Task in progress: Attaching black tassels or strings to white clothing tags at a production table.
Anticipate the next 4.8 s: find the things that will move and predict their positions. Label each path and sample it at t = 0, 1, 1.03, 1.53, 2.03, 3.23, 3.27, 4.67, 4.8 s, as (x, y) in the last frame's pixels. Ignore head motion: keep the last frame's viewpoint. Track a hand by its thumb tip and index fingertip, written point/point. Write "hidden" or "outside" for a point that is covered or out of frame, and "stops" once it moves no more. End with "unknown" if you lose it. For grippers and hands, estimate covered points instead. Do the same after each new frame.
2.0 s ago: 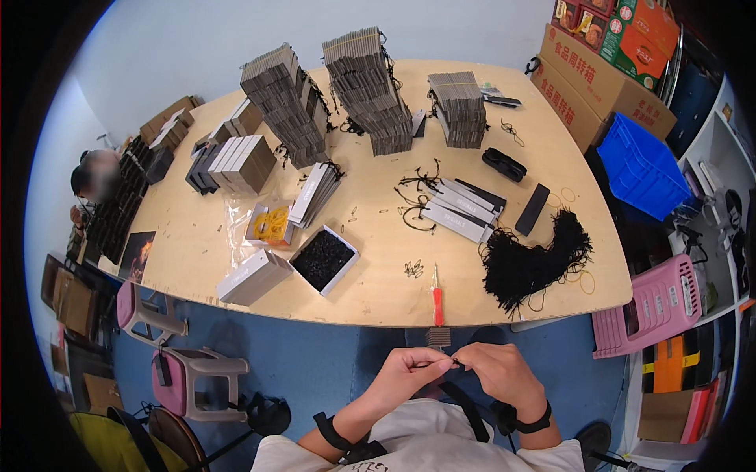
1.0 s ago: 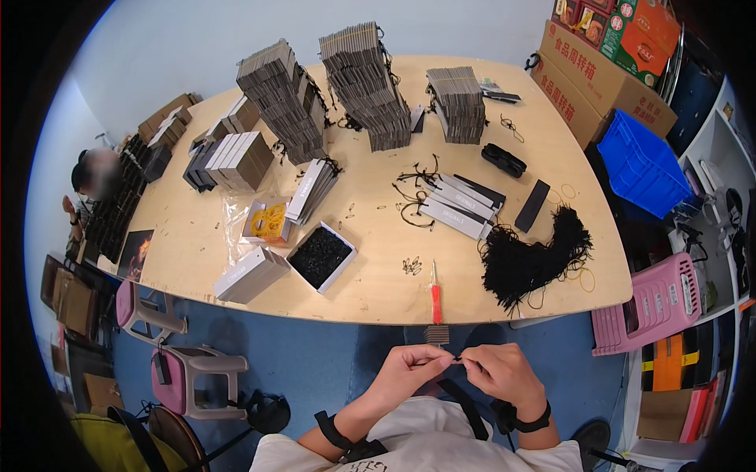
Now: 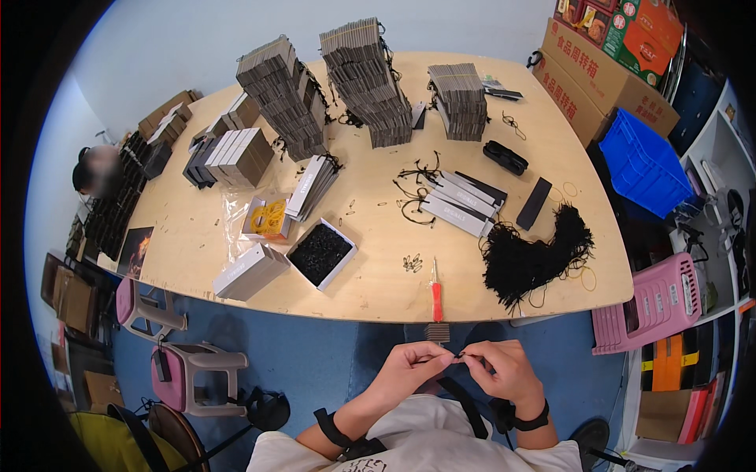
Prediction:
black tag string: (457, 356) (461, 365) (461, 364) (457, 366) (459, 372) (469, 346) (470, 345) (440, 358) (438, 358)
left hand: (447, 355)/(455, 356) (451, 363)/(455, 369) (450, 364)/(455, 369) (451, 366)/(449, 371) (445, 370)/(444, 370) (432, 350)/(435, 343) (431, 349)/(435, 343) (431, 354)/(430, 351) (432, 355)/(431, 353)
right hand: (466, 360)/(468, 353) (469, 364)/(469, 361) (468, 363)/(469, 359) (462, 372)/(465, 365) (473, 375)/(475, 371) (500, 345)/(502, 345) (497, 347)/(499, 347) (451, 363)/(454, 357) (446, 362)/(451, 357)

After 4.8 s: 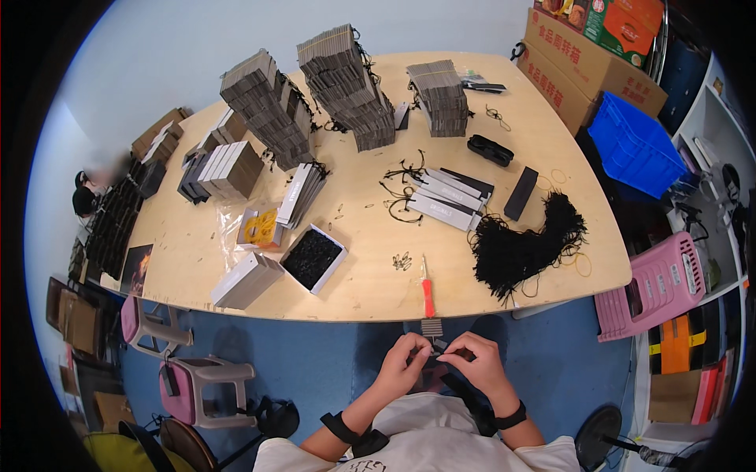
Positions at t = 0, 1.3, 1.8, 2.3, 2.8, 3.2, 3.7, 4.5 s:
black tag string: (435, 354) (419, 344) (398, 321) (388, 303) (392, 207) (397, 213) (397, 213) (405, 220)
white clothing tag: hidden (456, 373) (465, 346) (445, 318) (362, 189) (400, 210) (408, 222) (408, 222)
left hand: (429, 352)/(428, 350) (408, 334)/(410, 327) (367, 309)/(371, 305) (353, 297)/(352, 294) (339, 284)/(339, 278) (343, 289)/(345, 282) (348, 289)/(351, 283) (352, 290)/(356, 286)
right hand: (443, 357)/(447, 352) (439, 385)/(430, 380) (469, 363)/(471, 335) (465, 336)/(466, 304) (436, 211)/(441, 189) (453, 216)/(455, 203) (436, 230)/(430, 228) (428, 234)/(430, 231)

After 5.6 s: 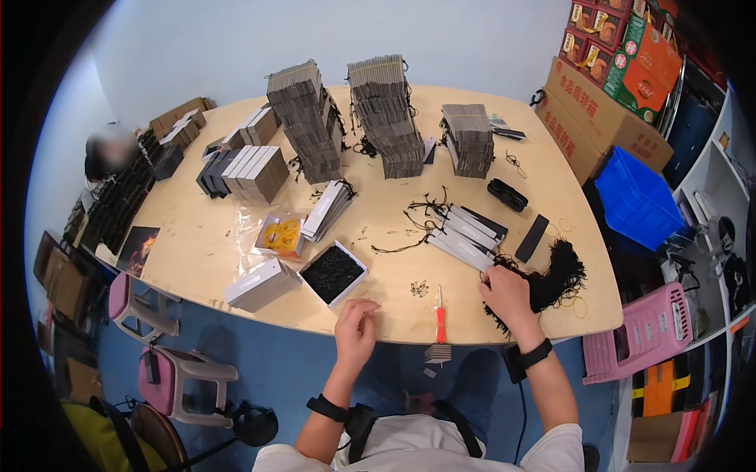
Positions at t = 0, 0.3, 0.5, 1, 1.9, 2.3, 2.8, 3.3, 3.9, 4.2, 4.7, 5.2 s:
black tag string: hidden (476, 272) (483, 268) (475, 302) (468, 310) (466, 308) (474, 313) (469, 312) (453, 299) (436, 308) stops
left hand: (368, 312)/(375, 307) (370, 313)/(376, 309) (370, 313)/(376, 309) (372, 314)/(378, 309) (409, 284)/(386, 263) (406, 293)/(401, 272) (402, 298)/(405, 283) (406, 296)/(407, 281) (409, 300)/(405, 296) (426, 310)/(428, 303) (425, 311)/(426, 293) (427, 313)/(425, 288)
right hand: (480, 284)/(487, 281) (475, 277)/(480, 275) (484, 264)/(487, 263) (479, 305)/(480, 304) (480, 306)/(482, 306) (472, 314)/(475, 311) (489, 312)/(492, 312) (478, 315)/(479, 312) (449, 300)/(450, 295) (443, 311)/(444, 303) stops

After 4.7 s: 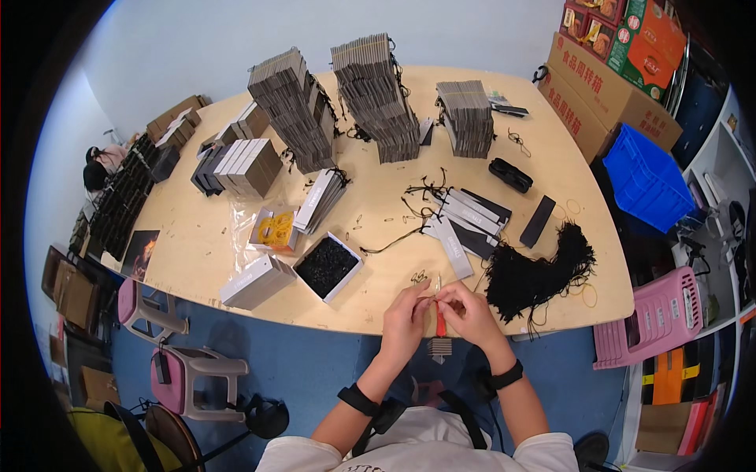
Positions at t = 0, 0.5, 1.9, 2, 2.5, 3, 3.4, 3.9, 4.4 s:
black tag string: (435, 299) (437, 299) (468, 290) (478, 286) (480, 293) (459, 353) (468, 356) (469, 361) (470, 353)
left hand: (425, 302)/(426, 283) (428, 304)/(425, 278) (412, 287)/(414, 290) (409, 287)/(411, 291) (398, 287)/(402, 289) (453, 344)/(454, 342) (459, 356)/(462, 353) (461, 365)/(466, 364) (464, 362)/(469, 358)
right hand: (441, 303)/(443, 294) (441, 301)/(443, 291) (546, 290)/(539, 288) (578, 283)/(568, 278) (599, 283)/(589, 277) (454, 365)/(470, 357) (456, 373)/(481, 363) (461, 372)/(479, 360) (463, 362)/(477, 352)

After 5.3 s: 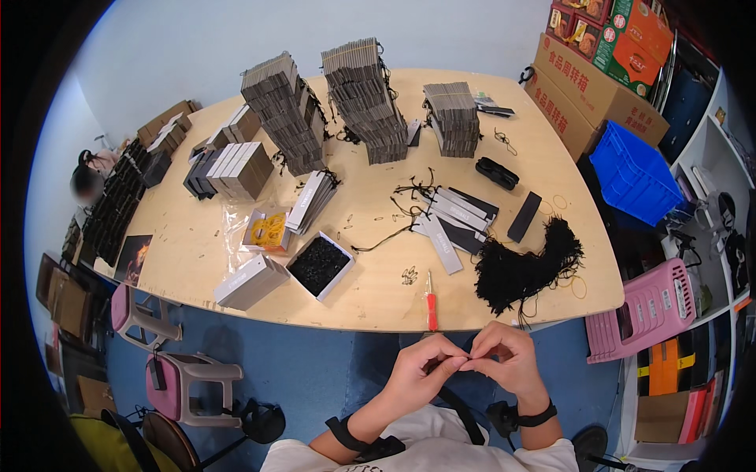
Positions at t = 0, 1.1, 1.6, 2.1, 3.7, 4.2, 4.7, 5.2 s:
black tag string: (468, 358) (465, 343) (467, 350) (458, 347) (459, 361) (453, 358) stops
left hand: (459, 361)/(461, 358) (457, 343)/(456, 330) (456, 353)/(455, 350) (443, 350)/(446, 353) (449, 355)/(455, 361) (447, 354)/(451, 356) (449, 354)/(449, 353) (448, 351)/(446, 359)
right hand: (463, 364)/(475, 355) (476, 346)/(480, 346) (473, 346)/(476, 345) (469, 346)/(473, 345) (460, 358)/(463, 354) (460, 358)/(463, 356) (461, 357)/(462, 353) (467, 365)/(462, 353)

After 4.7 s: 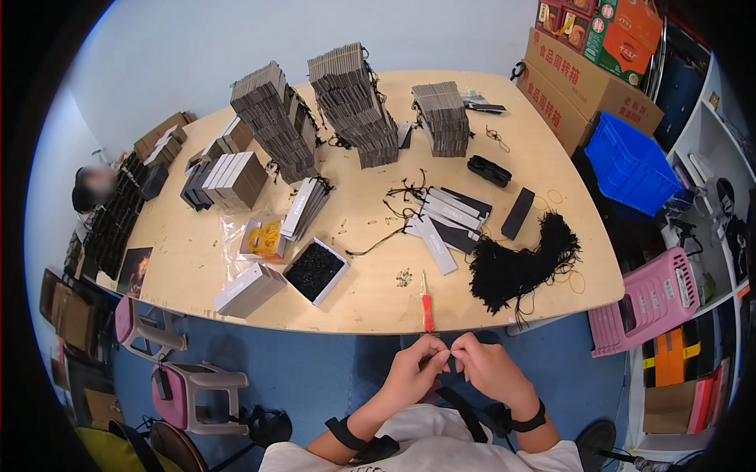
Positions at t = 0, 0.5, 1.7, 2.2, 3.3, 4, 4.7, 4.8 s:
left hand: (445, 354)/(445, 354) (443, 352)/(442, 360) (448, 355)/(453, 358) (451, 361)/(447, 362) (422, 368)/(424, 364) (416, 361)/(423, 354) (415, 360)/(418, 354) (412, 356)/(412, 352)
right hand: (457, 357)/(458, 353) (463, 364)/(457, 353) (461, 362)/(460, 353) (461, 370)/(465, 367) (499, 363)/(499, 362) (464, 355)/(464, 351) (483, 340)/(485, 337) (493, 339)/(495, 337)

